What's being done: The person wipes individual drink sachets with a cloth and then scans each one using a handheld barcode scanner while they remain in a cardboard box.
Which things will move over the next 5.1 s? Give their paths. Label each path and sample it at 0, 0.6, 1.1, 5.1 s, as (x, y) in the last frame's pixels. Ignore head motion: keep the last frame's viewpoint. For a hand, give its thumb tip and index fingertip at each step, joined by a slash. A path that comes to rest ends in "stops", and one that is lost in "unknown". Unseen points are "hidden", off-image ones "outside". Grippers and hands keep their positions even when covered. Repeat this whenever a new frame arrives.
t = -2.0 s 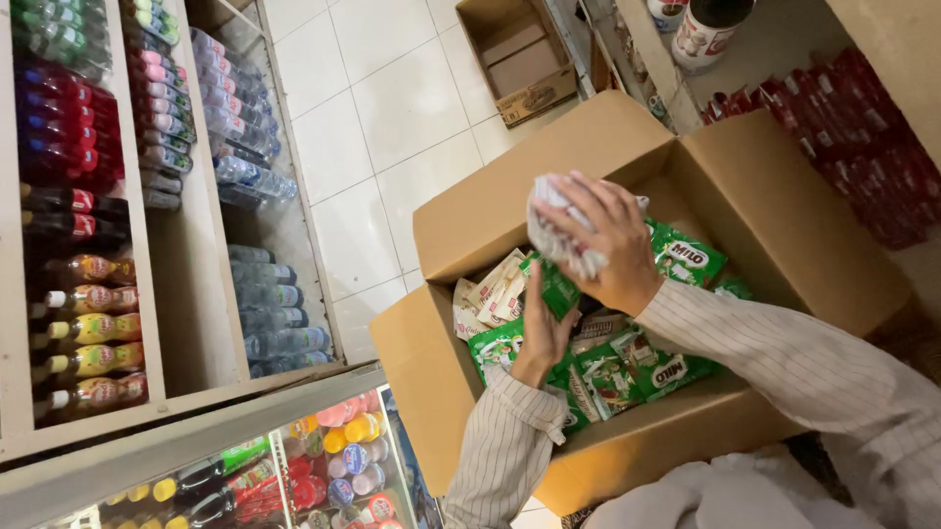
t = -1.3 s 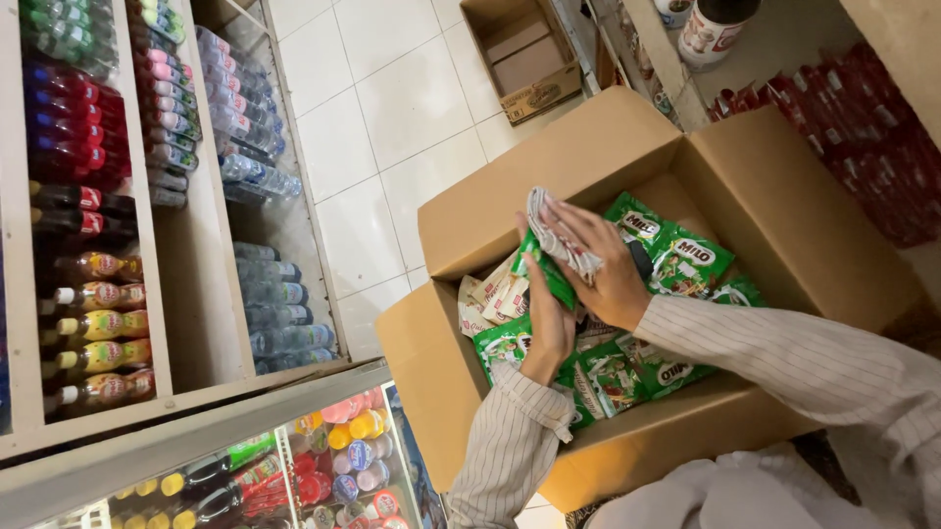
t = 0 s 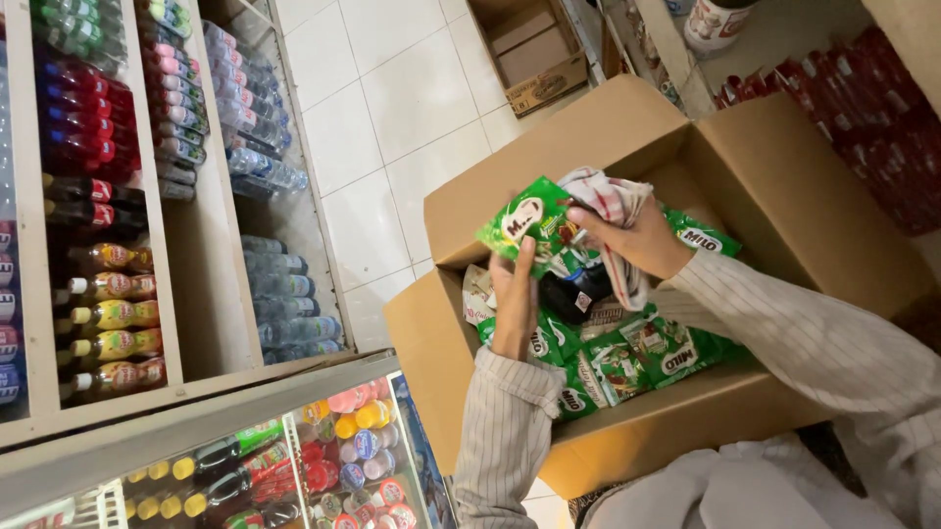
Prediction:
white cloth with red stripes: (610, 220) (570, 238) (629, 172) (612, 247)
green Milo sachet: (532, 225) (567, 239) (599, 252) hidden
left hand: (528, 241)/(517, 218) (529, 255)/(563, 222) (596, 254)/(599, 215) (644, 270)/(650, 239)
right hand: (575, 215)/(571, 206) (544, 299)/(531, 227) (616, 168)/(621, 155) unknown

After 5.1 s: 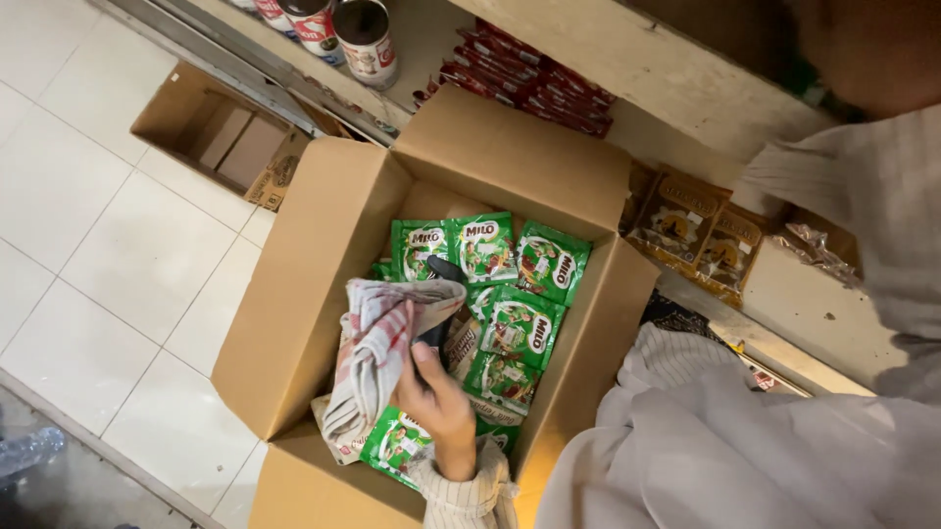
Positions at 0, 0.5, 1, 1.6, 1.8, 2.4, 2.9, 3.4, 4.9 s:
white cloth with red stripes: (379, 345) (384, 361) (385, 334) (361, 322) (316, 254) (358, 192) (334, 207) (340, 360) (342, 248)
green Milo sachet: (423, 247) (423, 247) (423, 247) (423, 247) (423, 247) (423, 247) (336, 291) (283, 337) (347, 333)
left hand: (418, 344)/(406, 312) (429, 356)/(415, 325) (425, 350)/(413, 326) (371, 348)/(287, 362) (314, 359)/(254, 372) (381, 291)/(363, 284) (355, 295)/(333, 288) (303, 374)/(294, 332) (334, 343)/(344, 313)

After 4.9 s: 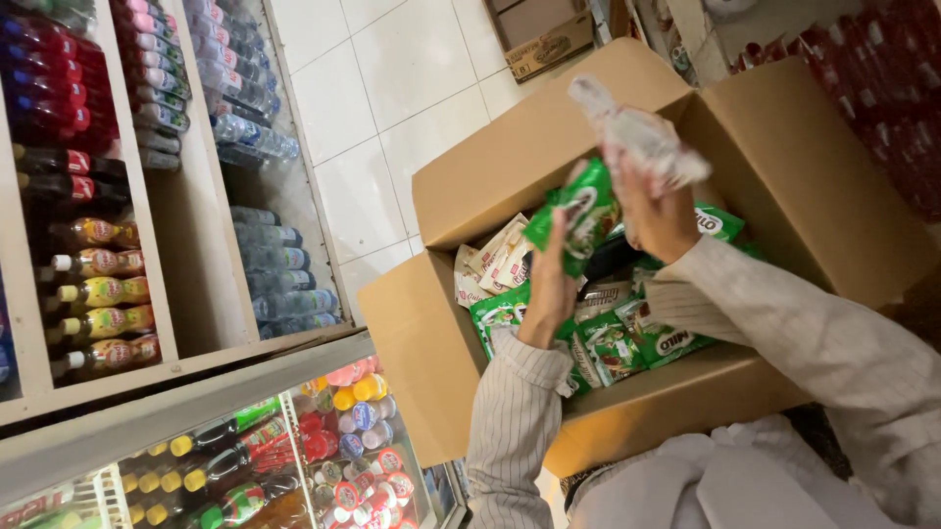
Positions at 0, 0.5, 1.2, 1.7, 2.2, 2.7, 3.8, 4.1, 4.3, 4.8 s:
white cloth with red stripes: (641, 140) (613, 167) (621, 209) (595, 194) (605, 183) (569, 234) (609, 175) (690, 131) (598, 210) (683, 144)
green Milo sachet: (576, 215) (536, 208) (521, 210) (581, 253) (565, 230) (526, 186) (585, 224) (610, 215) (616, 221) (630, 236)
left hand: (559, 213)/(576, 196) (500, 204)/(509, 172) (472, 211)/(489, 157) (559, 228)/(595, 200) (519, 212)/(564, 180) (502, 208)/(526, 168) (572, 230)/(603, 203) (617, 232)/(616, 190) (607, 247)/(616, 218) (628, 246)/(633, 239)
right hand: (616, 161)/(619, 134) (575, 211)/(562, 188) (575, 252)/(585, 202) (565, 224)/(570, 167) (592, 208)/(592, 156) (551, 253)/(543, 198) (580, 204)/(593, 140) (680, 141)/(669, 112) (600, 233)/(597, 172) (673, 152)/(698, 143)

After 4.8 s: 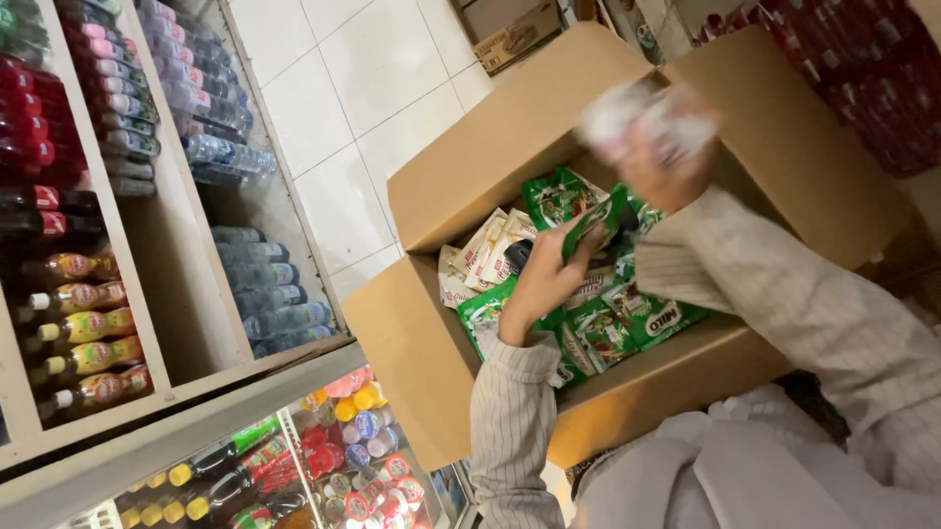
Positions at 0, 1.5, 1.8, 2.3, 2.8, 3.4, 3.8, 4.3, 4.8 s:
white cloth with red stripes: (644, 125) (540, 166) (536, 171) (549, 186) (494, 243) (494, 239) (498, 238) (473, 240) (522, 218)
green Milo sachet: (595, 223) (577, 209) (592, 207) (733, 222) hidden hidden hidden hidden hidden
left hand: (601, 232)/(606, 225) (571, 207)/(575, 200) (568, 214)/(555, 197) (562, 230)/(548, 216) (490, 268)/(518, 258) (497, 259)/(518, 258) (509, 259)/(528, 259) (516, 252)/(515, 254) (520, 248)/(494, 222)
right hand: (635, 133)/(659, 122) (566, 164)/(567, 128) (607, 167)/(608, 135) (765, 241)/(757, 207) unknown

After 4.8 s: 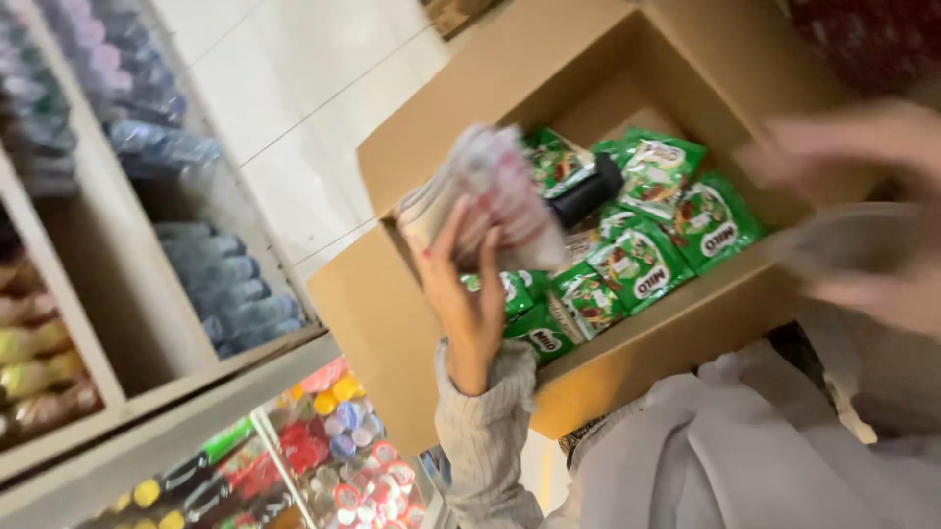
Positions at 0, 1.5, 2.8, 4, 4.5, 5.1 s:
white cloth with red stripes: (482, 198) (591, 62) (528, 119) (475, 173) (519, 84) (501, 135)
green Milo sachet: (553, 159) (524, 141) (458, 164) (450, 129) (520, 175) (494, 150)
left hand: (484, 231)/(453, 205) (491, 154)/(469, 142) (446, 151)/(468, 145) (437, 169)/(454, 126) (482, 183)/(515, 149) (459, 199)/(494, 143)
right hand: (722, 264)/(739, 75) (610, 17)/outside (525, 147)/(535, 93) (500, 216)/(478, 147) (526, 122)/(521, 53) (481, 187)/(488, 109)

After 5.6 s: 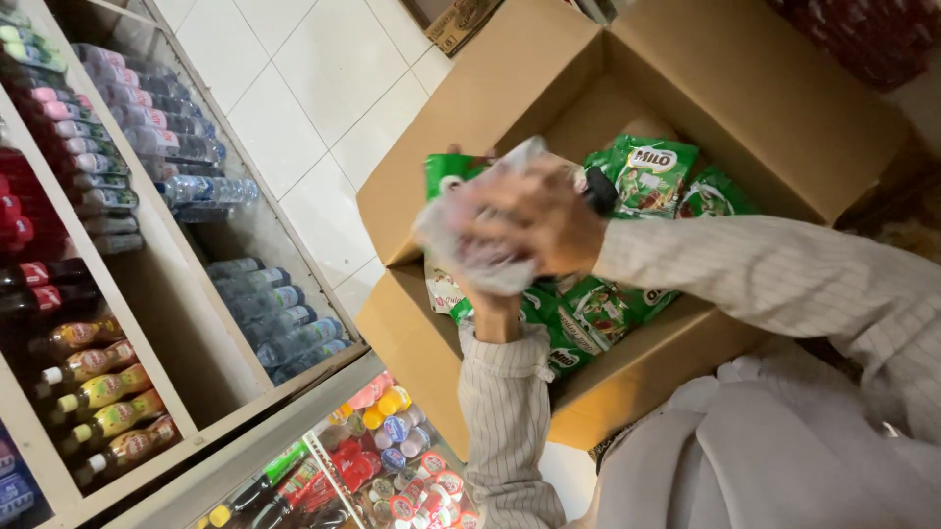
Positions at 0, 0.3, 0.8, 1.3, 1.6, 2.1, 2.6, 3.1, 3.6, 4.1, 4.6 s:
white cloth with red stripes: (482, 223) (489, 192) (551, 93) (548, 122) (522, 240) (516, 223) (531, 143) (506, 216) (547, 126) (511, 148) (546, 125)
green Milo sachet: (456, 179) (471, 189) (495, 205) (484, 168) (469, 192) (507, 168) (533, 221) (540, 161) (529, 212) (509, 215) (428, 238)
left hand: (422, 234)/(463, 169) (451, 238)/(473, 186) (459, 209)/(471, 165) (460, 208)/(449, 161) (434, 221)/(479, 147) (438, 244)/(473, 167) (504, 219)/(535, 192) (470, 238)/(480, 189) (488, 217)/(518, 185) (457, 222)/(491, 183) (371, 267)/(386, 204)
right hand: (479, 251)/(466, 209) (493, 224)/(473, 174) (530, 110)/(519, 79) (517, 171)/(511, 128) (522, 225)/(510, 188) (491, 255)/(486, 221) (520, 165)/(512, 116) (493, 260)/(458, 226) (534, 153)/(524, 101) (503, 173)/(494, 119) (547, 142)/(539, 120)

